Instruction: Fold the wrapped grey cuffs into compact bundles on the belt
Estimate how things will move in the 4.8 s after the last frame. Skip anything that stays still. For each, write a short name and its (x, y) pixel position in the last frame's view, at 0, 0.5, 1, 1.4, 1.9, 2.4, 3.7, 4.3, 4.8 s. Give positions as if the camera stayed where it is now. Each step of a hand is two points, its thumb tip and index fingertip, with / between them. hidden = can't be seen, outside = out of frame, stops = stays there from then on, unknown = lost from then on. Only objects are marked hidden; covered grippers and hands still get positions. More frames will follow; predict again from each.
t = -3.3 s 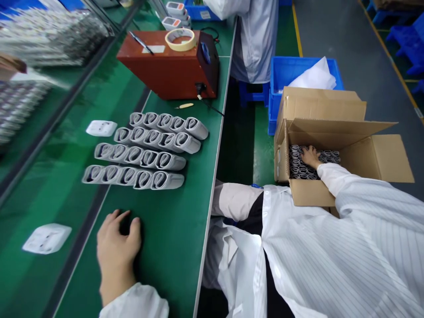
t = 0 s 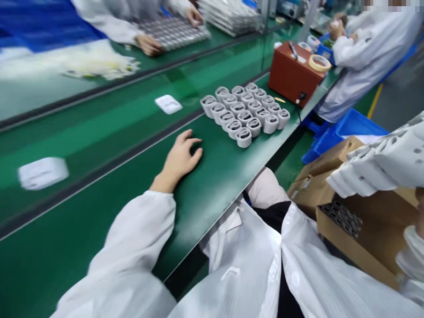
batch of folded grey cuffs: hidden (186, 176) (172, 164) (164, 177) (159, 177) (154, 186) (142, 202) (152, 197) (184, 182)
left hand: (201, 152)/(200, 144) (127, 179)/(136, 168) (120, 183)/(91, 177) (88, 198)/(74, 188) (85, 191)/(59, 182) (151, 189)/(131, 168) (165, 188)/(145, 166) (146, 181)/(120, 167) (194, 158)/(199, 145)

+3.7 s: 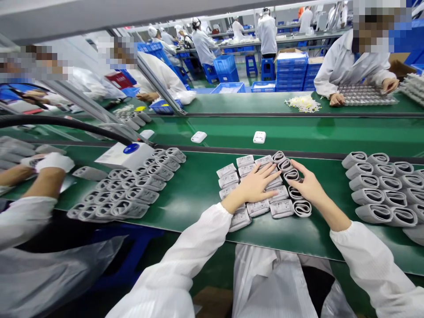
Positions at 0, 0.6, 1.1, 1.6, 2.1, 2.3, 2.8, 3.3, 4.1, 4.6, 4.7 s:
batch of folded grey cuffs: (264, 188) (269, 190) (291, 201) (289, 198) stops
left hand: (279, 193)/(282, 170) (275, 179)/(272, 161) (312, 193)/(321, 185) (247, 143)/(257, 142) (264, 149)/(265, 148) (259, 150)/(259, 150) (264, 160)/(264, 154) stops
right hand: (288, 180)/(287, 160) (286, 198)/(281, 183) (251, 249)/(246, 224) (334, 150)/(320, 145) (312, 151)/(306, 152) (314, 157)/(311, 155) (313, 168)/(316, 157) unknown

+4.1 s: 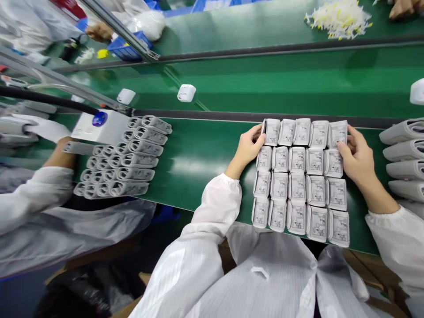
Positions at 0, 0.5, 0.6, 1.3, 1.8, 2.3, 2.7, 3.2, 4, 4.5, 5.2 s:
left hand: (266, 136)/(267, 126) (265, 135)/(268, 126) (265, 135)/(268, 126) (265, 135)/(268, 126) (264, 136)/(267, 125) (262, 136)/(266, 125) (262, 134)/(265, 123) (264, 136)/(265, 123) (265, 139)/(262, 120) stops

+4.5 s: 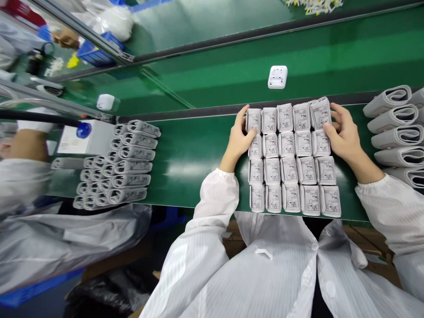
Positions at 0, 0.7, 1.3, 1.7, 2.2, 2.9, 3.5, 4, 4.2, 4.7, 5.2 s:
left hand: (256, 130)/(248, 106) (256, 127)/(249, 108) (244, 121)/(247, 108) (248, 123)/(248, 109) (250, 126)/(246, 104) stops

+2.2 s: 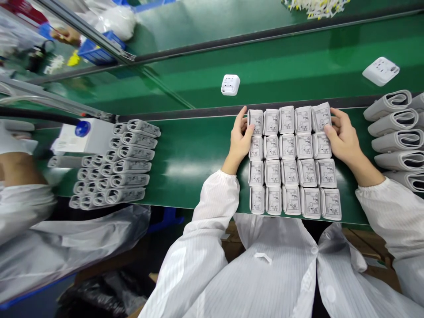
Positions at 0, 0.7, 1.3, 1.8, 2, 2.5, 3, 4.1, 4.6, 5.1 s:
right hand: (323, 128)/(326, 108) (325, 129)/(326, 109) (324, 129)/(326, 109) (324, 129)/(327, 108) (324, 129)/(327, 108) (326, 128)/(328, 109) (328, 127)/(332, 104) (331, 124)/(339, 102) (330, 124)/(337, 105) (329, 125)/(337, 108)

